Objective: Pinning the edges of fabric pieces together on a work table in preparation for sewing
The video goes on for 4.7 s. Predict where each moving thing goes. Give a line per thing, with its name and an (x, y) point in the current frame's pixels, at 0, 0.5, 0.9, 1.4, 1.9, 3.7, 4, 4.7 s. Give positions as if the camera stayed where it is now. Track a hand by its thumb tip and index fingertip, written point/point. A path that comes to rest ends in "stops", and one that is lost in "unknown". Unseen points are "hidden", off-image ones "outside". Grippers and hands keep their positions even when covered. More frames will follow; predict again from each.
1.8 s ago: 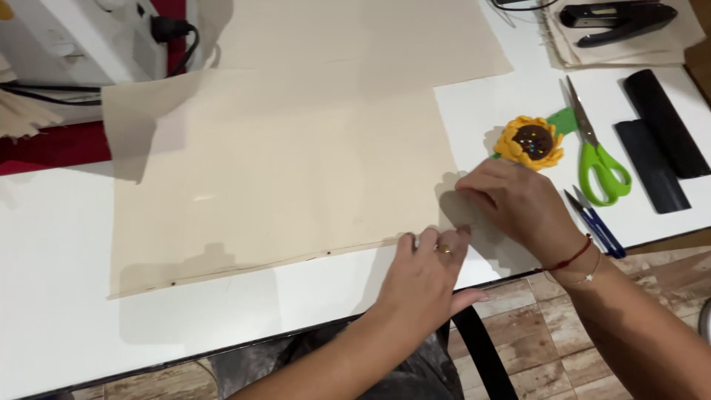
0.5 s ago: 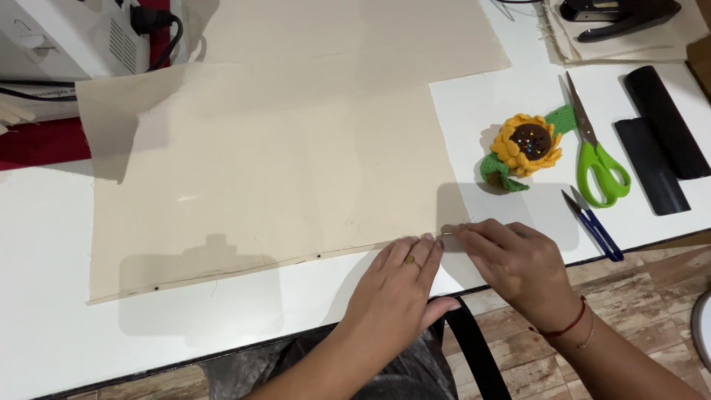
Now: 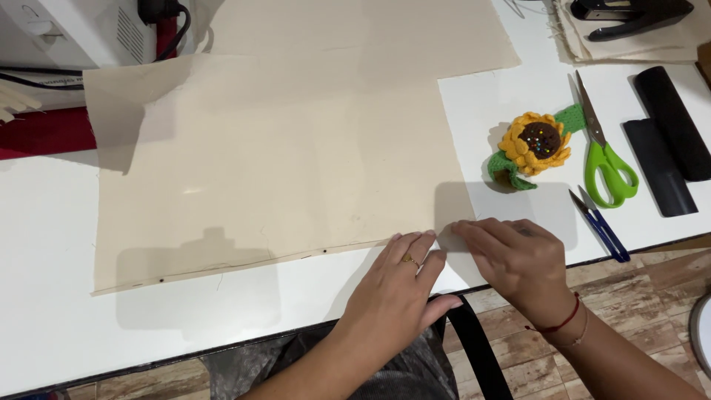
beige fabric piece: (278, 169) (276, 168) (280, 167) (278, 164) (291, 159) outside outside outside
left hand: (459, 301)/(439, 257) (456, 306)/(423, 282) (456, 305)/(432, 268) (447, 296)/(427, 268) (132, 124)/(93, 110) outside outside outside
right hand: (467, 230)/(454, 228) (458, 229)/(450, 228) (453, 237)/(447, 227) (468, 260)/(461, 238) (452, 232)/(427, 221) unknown

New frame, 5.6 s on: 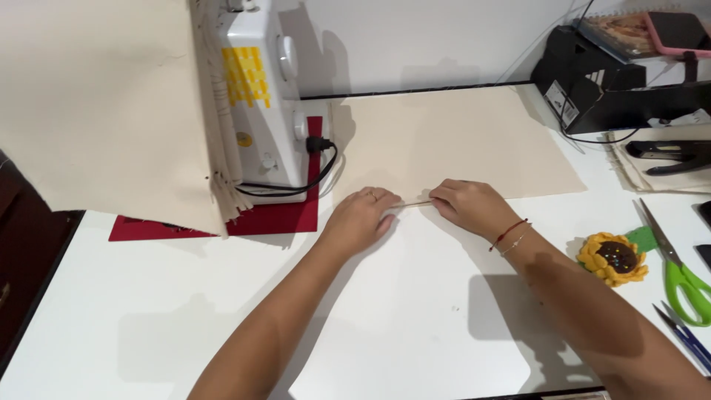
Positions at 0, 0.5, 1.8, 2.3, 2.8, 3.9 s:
beige fabric piece: (444, 144) (453, 139) (446, 175) (428, 207) (411, 240) (412, 277)
left hand: (389, 219)/(396, 202) (375, 194)/(378, 184) (247, 135)/(237, 129) unknown
right hand: (436, 204)/(436, 200) (443, 189)/(438, 184) (604, 82)/(607, 55) unknown

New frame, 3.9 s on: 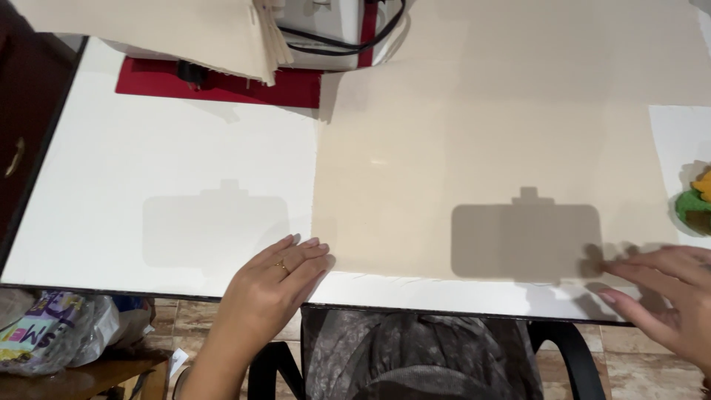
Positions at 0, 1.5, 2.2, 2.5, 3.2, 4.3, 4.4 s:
beige fabric piece: (483, 178) (444, 168) (444, 171) (444, 170) (454, 168) (475, 169) (479, 170)
left hand: (324, 270)/(328, 261) (321, 257)/(308, 262) (330, 293)/(321, 270) (344, 300)/(323, 266) (372, 342)/(339, 264) (401, 335)/(376, 268) (403, 330)/(381, 267)

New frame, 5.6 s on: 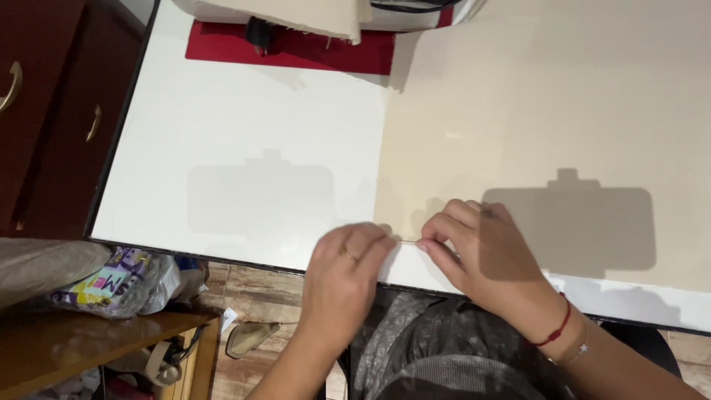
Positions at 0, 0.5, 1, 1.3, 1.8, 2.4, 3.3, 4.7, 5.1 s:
beige fabric piece: (572, 144) (560, 141) (557, 139) (556, 140) (563, 142) (568, 143) (583, 143) (599, 148) (600, 151)
left hand: (392, 256)/(396, 238) (419, 285)/(408, 250) (433, 294)/(408, 244) (450, 311)/(417, 245) (465, 320)/(432, 247) (483, 321)/(455, 249) (510, 318)/(489, 254) (561, 332)/(553, 262) (577, 329)/(560, 261)
right hand: (424, 245)/(429, 244) (423, 242)/(434, 240) (442, 245)/(449, 244) (440, 247)/(454, 247) (461, 250)/(476, 252) (477, 255)/(492, 252) (521, 259)/(531, 258) (581, 266)/(591, 271) (586, 272)/(600, 272)

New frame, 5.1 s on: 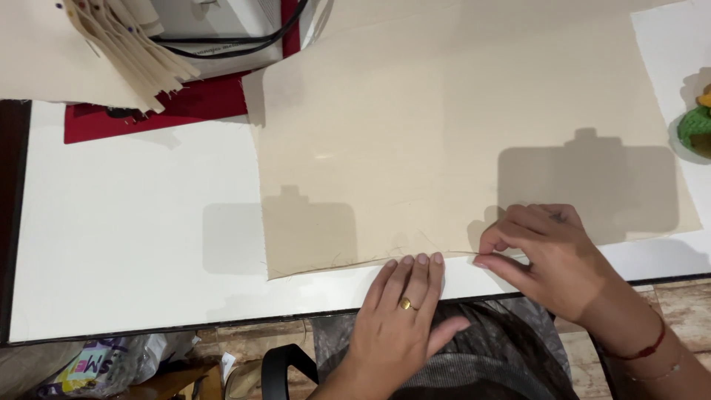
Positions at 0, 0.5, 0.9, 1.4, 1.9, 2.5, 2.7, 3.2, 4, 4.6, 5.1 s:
left hand: (471, 318)/(440, 257) (493, 316)/(460, 257) (503, 312)/(483, 253) (533, 321)/(505, 248) (524, 318)/(496, 251) (558, 329)/(521, 248) (567, 330)/(543, 249) (584, 325)/(563, 244) (614, 315)/(592, 244) (625, 308)/(614, 242) (638, 324)/(627, 241)
right hand: (478, 258)/(490, 254) (500, 255)/(517, 254) (515, 248)/(534, 249) (538, 244)/(554, 246) (545, 247)/(557, 250) (566, 245)/(574, 247) (565, 246)/(585, 246) (580, 248)/(598, 245) (628, 247)/(636, 245) (634, 248)/(651, 243) (653, 235)/(671, 239)

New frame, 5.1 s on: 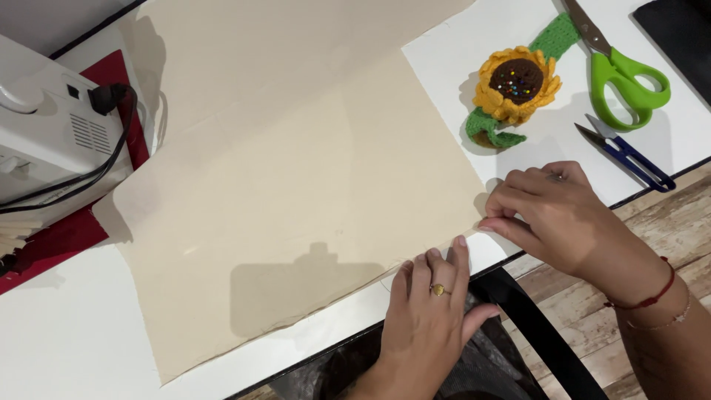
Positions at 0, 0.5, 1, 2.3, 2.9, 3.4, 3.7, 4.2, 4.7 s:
beige fabric piece: (298, 206) (296, 204) (296, 207) (286, 213) stops
left hand: (501, 307)/(457, 240) (510, 308)/(464, 236) (518, 299)/(473, 227) (503, 285)/(472, 228) (504, 284)/(471, 226) (502, 283)/(471, 226) stops
right hand: (485, 224)/(499, 223) (492, 229)/(501, 223) (497, 221)/(509, 216) (542, 81)/(544, 80) (528, 94)/(530, 81) (529, 96)/(540, 94) (527, 96)/(534, 91) (528, 89)/(540, 89) (524, 92)/(530, 87)

